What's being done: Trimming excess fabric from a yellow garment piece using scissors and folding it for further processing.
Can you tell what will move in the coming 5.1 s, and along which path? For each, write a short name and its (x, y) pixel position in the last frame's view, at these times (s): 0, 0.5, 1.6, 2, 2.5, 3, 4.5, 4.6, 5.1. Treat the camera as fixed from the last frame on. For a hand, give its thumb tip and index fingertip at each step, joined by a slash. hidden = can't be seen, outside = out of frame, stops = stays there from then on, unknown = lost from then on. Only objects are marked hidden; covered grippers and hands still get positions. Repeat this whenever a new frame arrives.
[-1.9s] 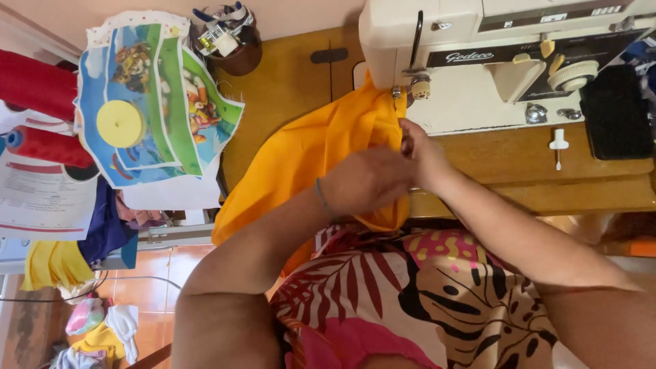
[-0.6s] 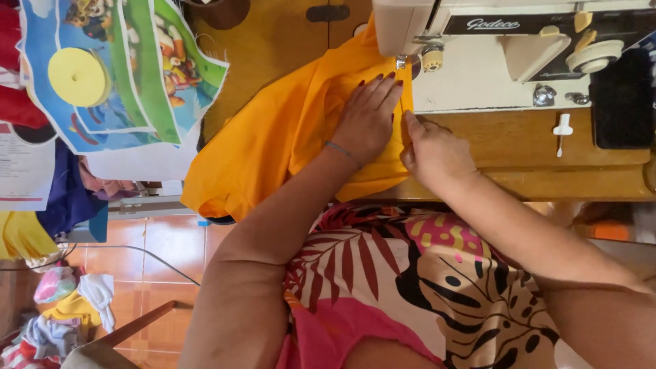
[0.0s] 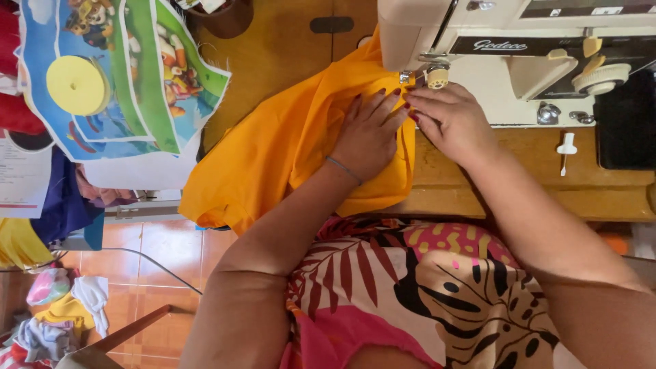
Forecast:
yellow fabric garment: (297, 141) (299, 140) (305, 130) (311, 131) (314, 141) (315, 137) (301, 117) (301, 117) (299, 108)
left hand: (395, 131)/(409, 109) (396, 131)/(409, 106) (399, 180)/(404, 140) (405, 207)/(391, 195) (401, 199)/(395, 210) (408, 200)/(409, 202) (400, 135)/(401, 98) (400, 133)/(400, 93) (404, 119)/(395, 76)
right hand: (416, 112)/(406, 99) (408, 126)/(408, 95) (410, 138)/(411, 104) (414, 165)/(407, 138) (409, 172)/(403, 160) (407, 154)/(406, 134) (405, 125)/(405, 101) (408, 123)/(407, 102) (414, 119)/(402, 103)

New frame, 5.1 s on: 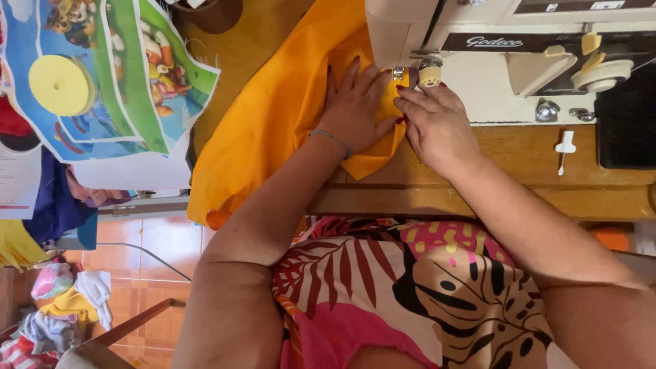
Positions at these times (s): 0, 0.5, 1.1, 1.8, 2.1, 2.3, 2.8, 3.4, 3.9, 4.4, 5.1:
yellow fabric garment: (289, 108) (289, 100) (287, 109) (258, 54) (267, 65) (257, 41) (290, 135) (281, 136) (276, 137) (276, 134) (276, 126)
left hand: (398, 118)/(388, 72) (399, 102)/(391, 57) (371, 154)/(369, 139) (333, 119)/(311, 48) (363, 85)/(352, 47) (297, 53)/(310, 26) (334, 217)/(343, 199) (367, 116)/(370, 95) (398, 159)/(398, 113) (399, 162)/(392, 108) (398, 145)/(393, 93)
right hand: (408, 118)/(395, 101) (416, 121)/(398, 93) (403, 124)/(388, 96) (377, 133)/(379, 127) (375, 143)/(374, 140) (382, 143)/(380, 140) (374, 199)/(386, 189) (371, 204)/(382, 201) (405, 124)/(397, 112) (397, 126)/(395, 100) (401, 122)/(397, 103)

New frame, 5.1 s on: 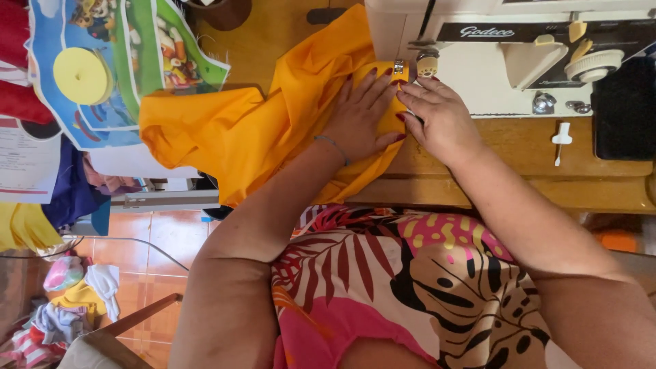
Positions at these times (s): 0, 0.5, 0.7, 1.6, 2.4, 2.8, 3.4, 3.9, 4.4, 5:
yellow fabric garment: (282, 118) (281, 112) (283, 110) (287, 108) (268, 87) (276, 70) (271, 107) (270, 103) (292, 64) (278, 115)
left hand: (400, 137)/(395, 87) (403, 121)/(393, 72) (404, 114)/(393, 65) (375, 160)/(378, 147) (324, 113)/(332, 106) (214, 55)/(228, 40) (336, 192)/(341, 168) (314, 177)/(311, 168) (279, 62)/(281, 50) (372, 147)/(393, 103)
right hand: (402, 115)/(398, 96) (406, 108)/(397, 94) (416, 110)/(399, 93) (408, 114)/(395, 92) (357, 138)/(351, 126) (371, 141)/(357, 135) (379, 148)/(365, 136) (357, 159)/(343, 150) (350, 161)/(353, 156) (363, 194)/(372, 188)

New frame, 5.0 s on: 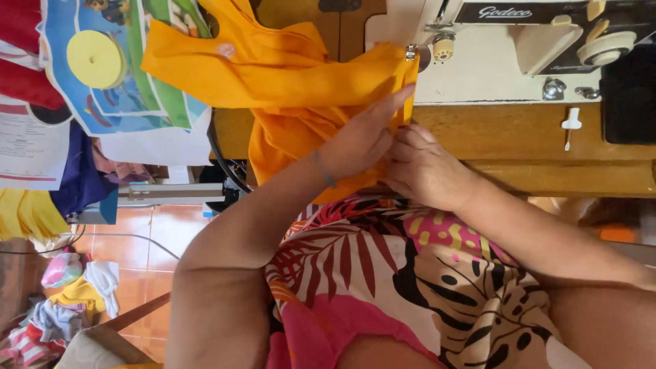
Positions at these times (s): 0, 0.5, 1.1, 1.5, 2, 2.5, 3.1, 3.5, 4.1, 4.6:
yellow fabric garment: (297, 97) (303, 97) (300, 101) (302, 98) (304, 91) (303, 84) (302, 72) (300, 69) (313, 75) (318, 85)
left hand: (389, 131)/(412, 86) (415, 120)/(413, 80) (413, 138)/(403, 88) (416, 135)/(406, 86) (418, 124)/(409, 75) (416, 111)/(405, 62) (421, 94)/(408, 48) (405, 84)/(399, 49) (399, 150)/(390, 145) (386, 153)/(392, 144)
right hand: (379, 178)/(388, 172) (387, 180)/(400, 179) (413, 105)/(410, 81) (413, 100)/(412, 76) (415, 91)/(411, 73) (416, 92)/(414, 74) (436, 87)/(422, 68) (428, 95)/(409, 88) (407, 139)/(400, 122) (407, 118)/(400, 106)

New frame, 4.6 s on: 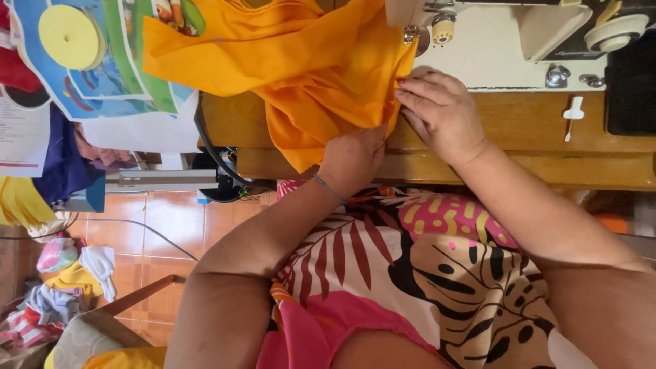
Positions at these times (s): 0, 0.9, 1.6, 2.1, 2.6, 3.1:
left hand: (379, 142)/(386, 132) (372, 148)/(383, 111) (373, 150)/(385, 118) (387, 155)/(387, 133) (392, 163)/(381, 120) (400, 174)/(394, 117)
right hand: (402, 105)/(394, 93) (465, 142)/(459, 161) (398, 108)/(389, 107) (399, 109)/(394, 107) (403, 113)/(402, 115) (407, 129)/(407, 127)

